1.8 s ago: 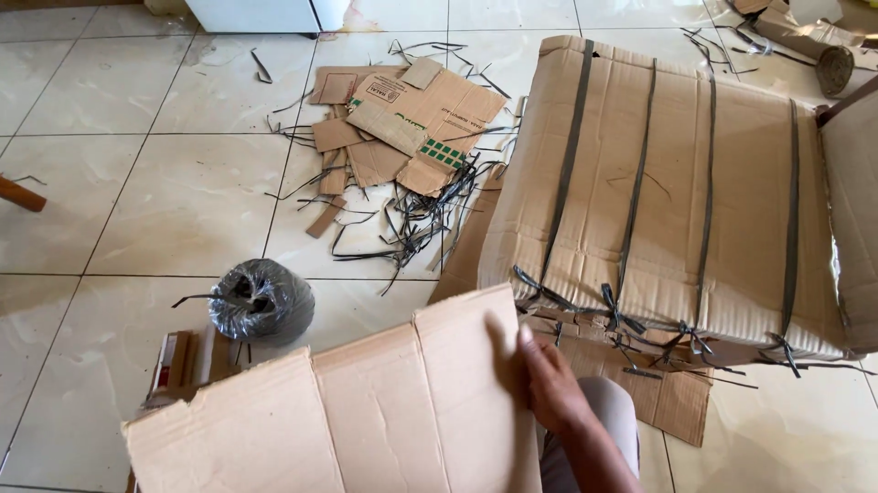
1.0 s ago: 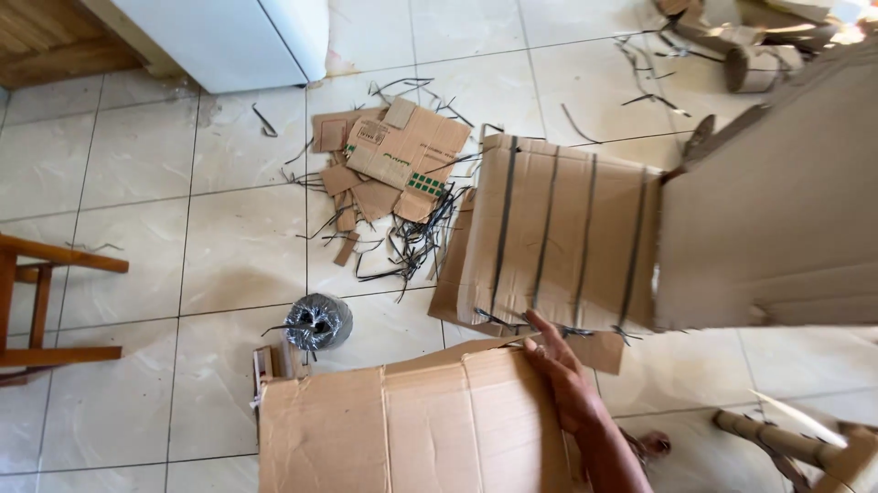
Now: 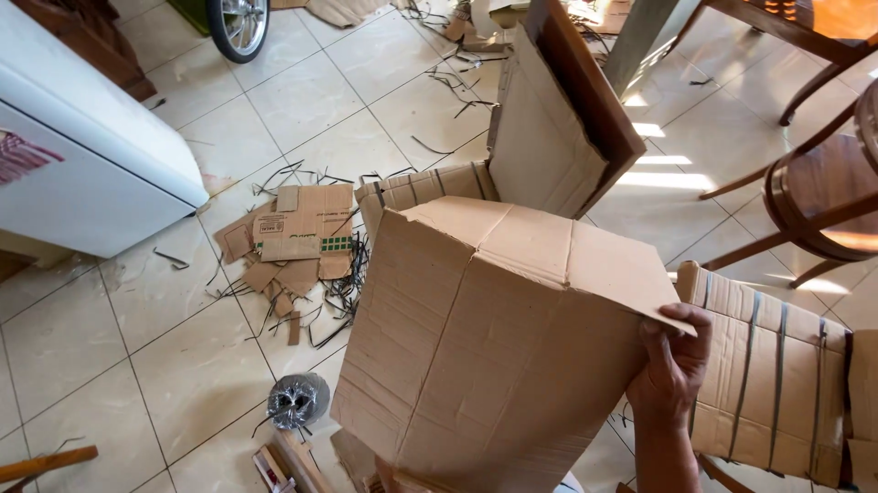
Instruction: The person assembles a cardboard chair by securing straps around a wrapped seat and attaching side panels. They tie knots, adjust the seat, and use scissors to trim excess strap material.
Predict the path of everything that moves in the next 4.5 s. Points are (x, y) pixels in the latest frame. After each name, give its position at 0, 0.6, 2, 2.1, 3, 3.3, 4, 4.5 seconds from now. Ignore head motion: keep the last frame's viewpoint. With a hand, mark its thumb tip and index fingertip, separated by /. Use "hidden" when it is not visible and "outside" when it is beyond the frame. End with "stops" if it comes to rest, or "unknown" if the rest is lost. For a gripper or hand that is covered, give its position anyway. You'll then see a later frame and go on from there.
large folded cardboard sheet: (494, 336) (573, 245) (528, 87) (529, 89) (513, 76) (514, 76) (518, 73) (523, 71)
right hand: (653, 325)/(666, 316) (735, 314)/(750, 312) (569, 117)/(601, 109) (564, 135)/(593, 121) (558, 115)/(567, 84) (561, 119)/(570, 88) (555, 144)/(575, 108) (562, 147)/(585, 117)

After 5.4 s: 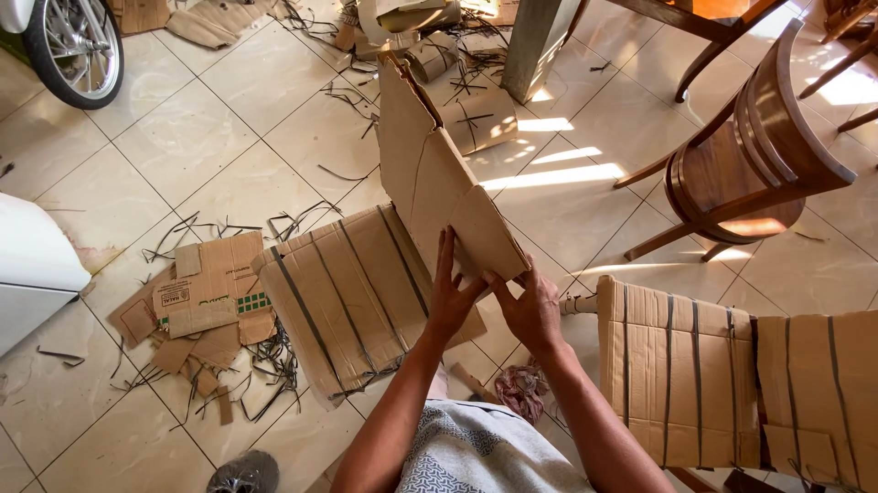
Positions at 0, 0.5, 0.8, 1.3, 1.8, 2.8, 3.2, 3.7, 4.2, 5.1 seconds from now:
large folded cardboard sheet: (439, 178) (423, 175) (430, 176) (424, 177) (422, 178) (434, 174) (449, 176) (444, 181) (459, 217) (466, 265)
left hand: (490, 273)/(452, 226) (498, 277)/(448, 241) (511, 275)/(453, 244) (509, 274)/(454, 246) (504, 273)/(451, 239) (502, 295)/(454, 244) (497, 300)/(455, 242) (493, 312)/(454, 267) (467, 441)/(445, 412) outside
right hand: (490, 278)/(509, 263) (462, 271)/(495, 234) (475, 263)/(520, 220) (479, 263)/(486, 207) (477, 259)/(481, 211) (478, 272)/(493, 229) (480, 273)/(497, 230) (478, 275)/(497, 233) (494, 290)/(518, 222) (484, 344)/(557, 326)

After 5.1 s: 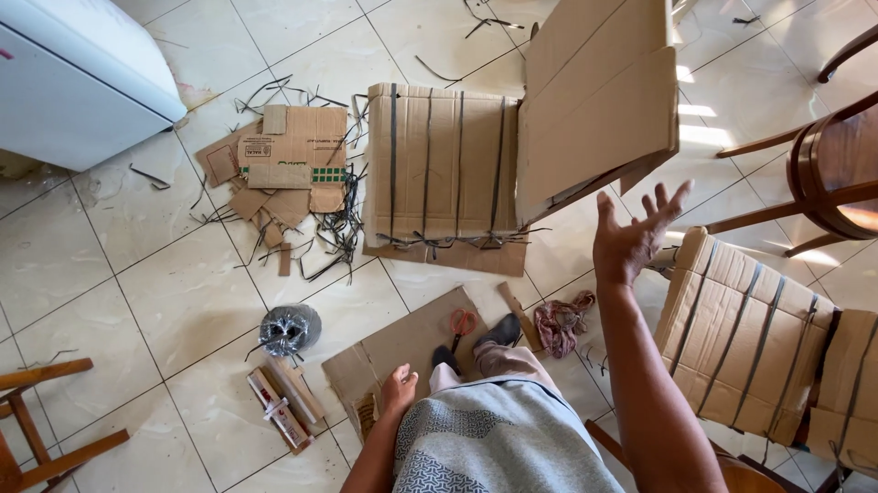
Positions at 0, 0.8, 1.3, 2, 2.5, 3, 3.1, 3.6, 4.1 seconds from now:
left hand: (415, 373)/(408, 364) (386, 420)/(380, 411) (383, 413)/(380, 401) (432, 422)/(425, 409) (446, 432)/(434, 421) (440, 420)/(424, 400) (438, 406)/(416, 381) (414, 339)/(403, 333) (417, 315)/(413, 308)
right hand: (597, 198)/(686, 184) (509, 386)/(534, 354) (536, 427)/(553, 418) (552, 420)/(558, 413) (558, 411)/(563, 403) (534, 396)/(539, 387) (525, 387)/(530, 376) (521, 333)/(531, 322) (483, 323)/(484, 318)

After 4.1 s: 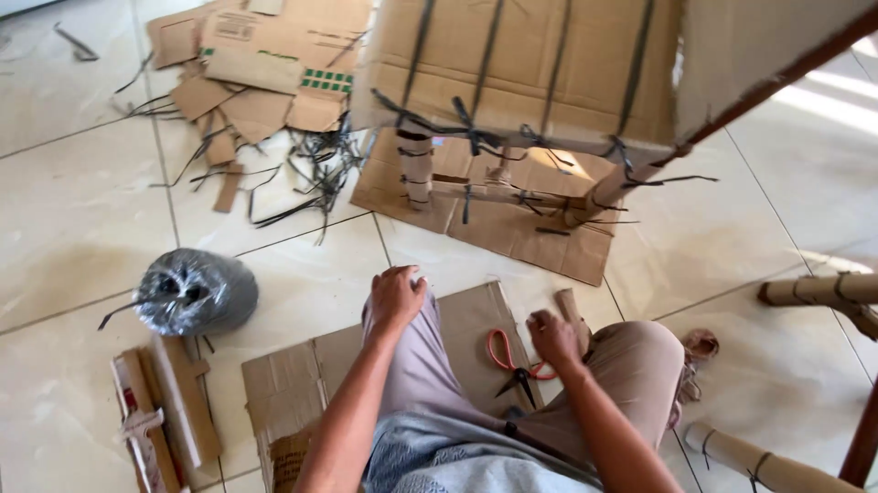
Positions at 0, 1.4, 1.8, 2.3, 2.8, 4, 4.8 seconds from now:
length of black plastic strap: hidden (105, 283) (371, 291) (531, 326) (612, 347) outside outside
left hand: (423, 280)/(419, 270) (172, 289)/(165, 279) (426, 294)/(428, 293) (539, 308)/(546, 302) (587, 263)/(573, 264) outside outside
right hand: (531, 319)/(532, 313) (449, 350)/(452, 347) (452, 291)/(445, 280) (593, 280)/(572, 285) (658, 300)/(649, 310) (829, 9)/(823, 1) (776, 150)/(778, 137)

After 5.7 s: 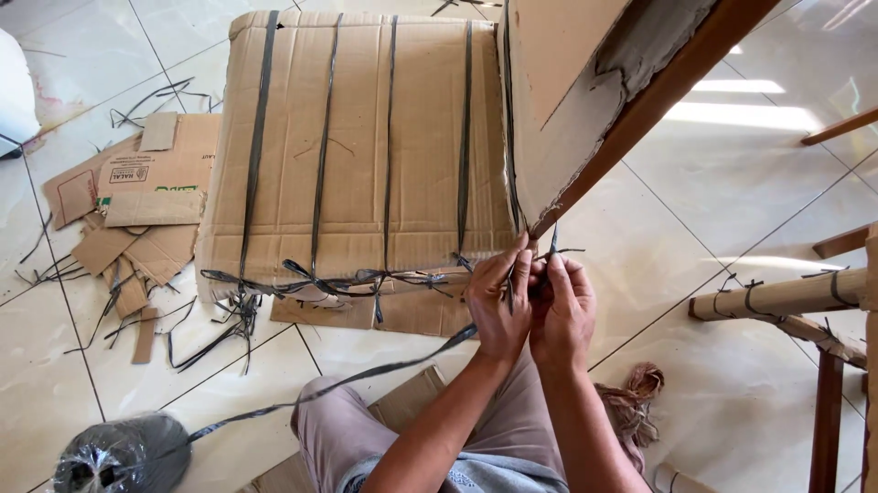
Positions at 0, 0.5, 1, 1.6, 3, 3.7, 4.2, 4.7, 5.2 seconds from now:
length of black plastic strap: (519, 219) (517, 222) (485, 213) (482, 299) (473, 282) (476, 276) (485, 266) stops
red-handled scissors: hidden hidden hidden hidden (482, 441) (447, 425) (468, 457) (450, 450) (452, 437)
left hand: (527, 252)/(525, 232) (535, 263)/(536, 235) (529, 294)/(480, 249) (457, 396)/(454, 380) (407, 399)/(409, 397) (385, 380)/(389, 378) (413, 381)/(417, 378) stops
right hand: (557, 261)/(552, 260) (542, 268)/(544, 259) (538, 286)/(538, 277) (458, 403)/(453, 391) (492, 444)/(488, 424) (477, 449)/(468, 417) (462, 453)/(468, 418) (449, 453)/(453, 412) (458, 441)/(452, 413)

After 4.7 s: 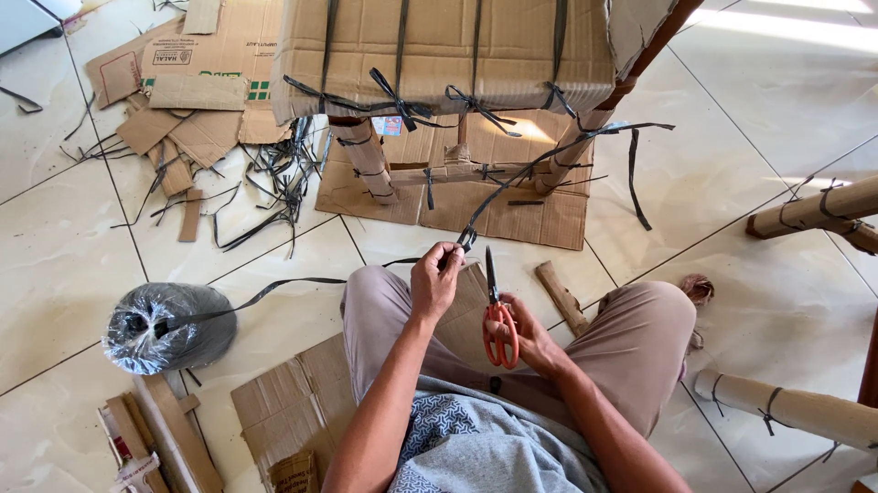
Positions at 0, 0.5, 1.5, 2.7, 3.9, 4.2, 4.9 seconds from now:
length of black plastic strap: (542, 157) (538, 159) (540, 184) (540, 184) (540, 184) (540, 185) (570, 171)
red-handled scissors: (497, 315) (499, 305) (517, 298) (483, 344) (490, 347) stops
left hand: (460, 249)/(464, 251) (465, 254)/(468, 255) (458, 268)/(447, 248) (372, 271)/(372, 263) (245, 297)/(237, 288) (434, 292)/(438, 290) (479, 296)/(485, 293)
right hand: (492, 323)/(495, 293) (500, 316)/(494, 294) (499, 290)/(516, 288) (481, 340)/(478, 318) (466, 320)/(466, 312) (520, 241)/(524, 236) (523, 238)/(523, 235)

